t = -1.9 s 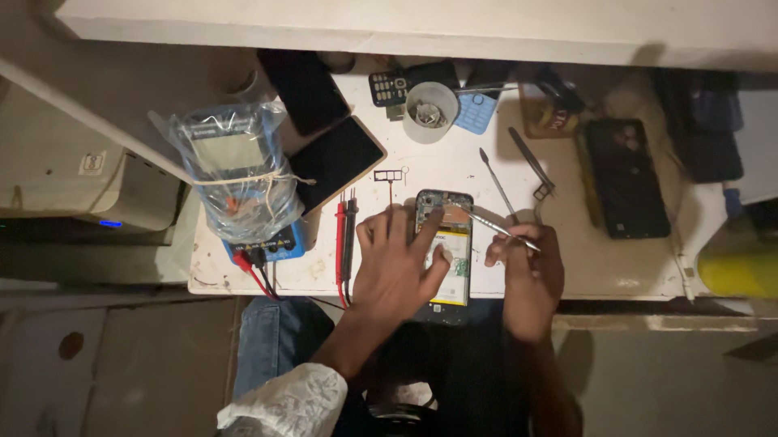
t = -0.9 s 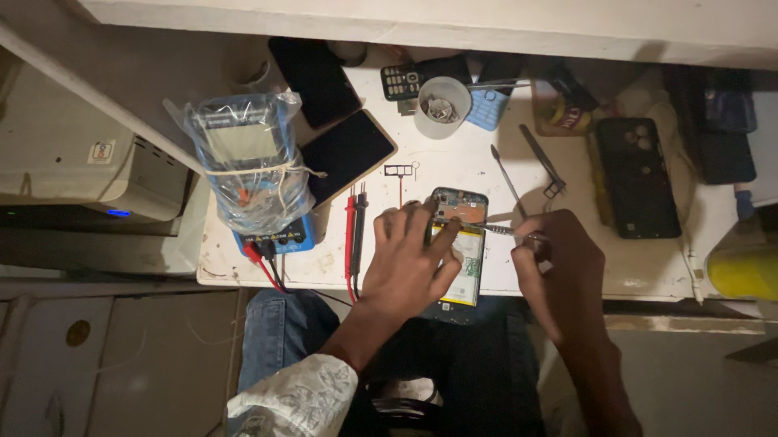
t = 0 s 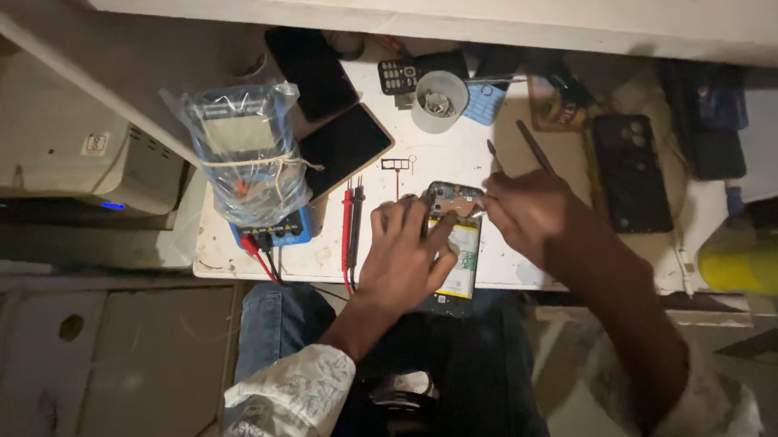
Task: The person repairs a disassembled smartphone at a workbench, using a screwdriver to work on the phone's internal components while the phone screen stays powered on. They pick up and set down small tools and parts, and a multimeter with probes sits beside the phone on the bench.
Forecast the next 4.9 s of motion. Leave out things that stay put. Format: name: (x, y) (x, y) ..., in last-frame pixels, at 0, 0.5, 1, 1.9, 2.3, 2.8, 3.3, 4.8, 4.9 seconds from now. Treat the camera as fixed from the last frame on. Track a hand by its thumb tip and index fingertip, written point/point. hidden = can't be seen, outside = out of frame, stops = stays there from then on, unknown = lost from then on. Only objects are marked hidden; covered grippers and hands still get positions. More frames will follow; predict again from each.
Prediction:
slim silver metal hand tool: (484, 204) (475, 190) (472, 181) (471, 183) (479, 175) (469, 167) (469, 168) (485, 159) (484, 160)
left hand: (447, 253)/(452, 213) (447, 240)/(451, 206) (447, 231)/(451, 201) (446, 231)/(449, 202) (448, 232)/(451, 202) (449, 237)/(449, 208) stops
right hand: (489, 213)/(489, 202) (478, 191)/(494, 186) (463, 177)/(483, 170) (476, 178)/(484, 170) (485, 173)/(493, 182) (470, 160)/(473, 159) (469, 168)/(470, 161) (486, 157)/(488, 160) (490, 157)/(490, 159)

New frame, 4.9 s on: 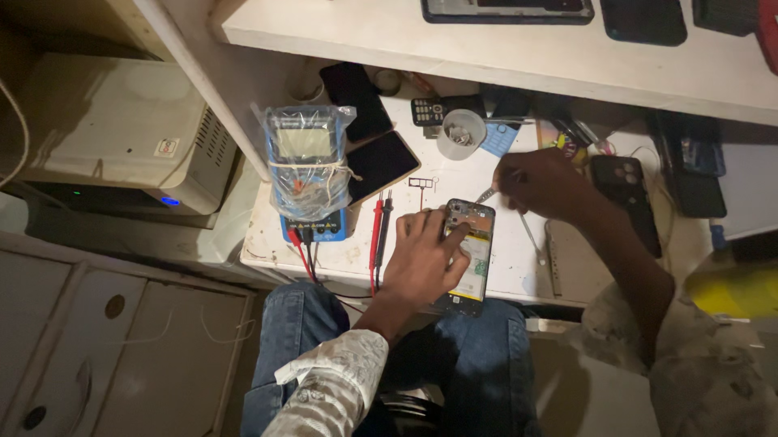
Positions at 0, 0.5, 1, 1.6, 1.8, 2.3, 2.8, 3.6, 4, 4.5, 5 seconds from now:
slim silver metal hand tool: (496, 188) (496, 188) (497, 188) (496, 189) (496, 190) (499, 190) (498, 190) (506, 200) stops
left hand: (462, 256)/(464, 223) (462, 256)/(464, 223) (462, 256)/(465, 223) (462, 257)/(463, 222) (461, 252)/(452, 217) stops
right hand: (501, 186)/(501, 188) (503, 181)/(503, 185) (500, 182)/(501, 186) (501, 181)/(500, 187) (499, 185)/(502, 189) (507, 181)/(505, 187) (509, 180)/(505, 186) (526, 193)/(513, 195) stops

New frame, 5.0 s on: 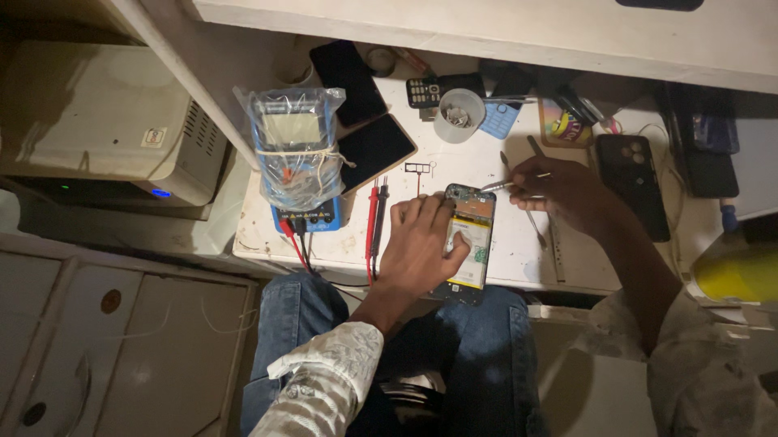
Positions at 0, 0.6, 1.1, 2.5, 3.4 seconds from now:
slim silver metal hand tool: (508, 182) (505, 181) (507, 183) (494, 182) (485, 186)
right hand: (527, 179)/(516, 178) (520, 176)/(511, 180) (519, 180)/(511, 182) (508, 190)/(504, 178) (494, 196)/(489, 181)

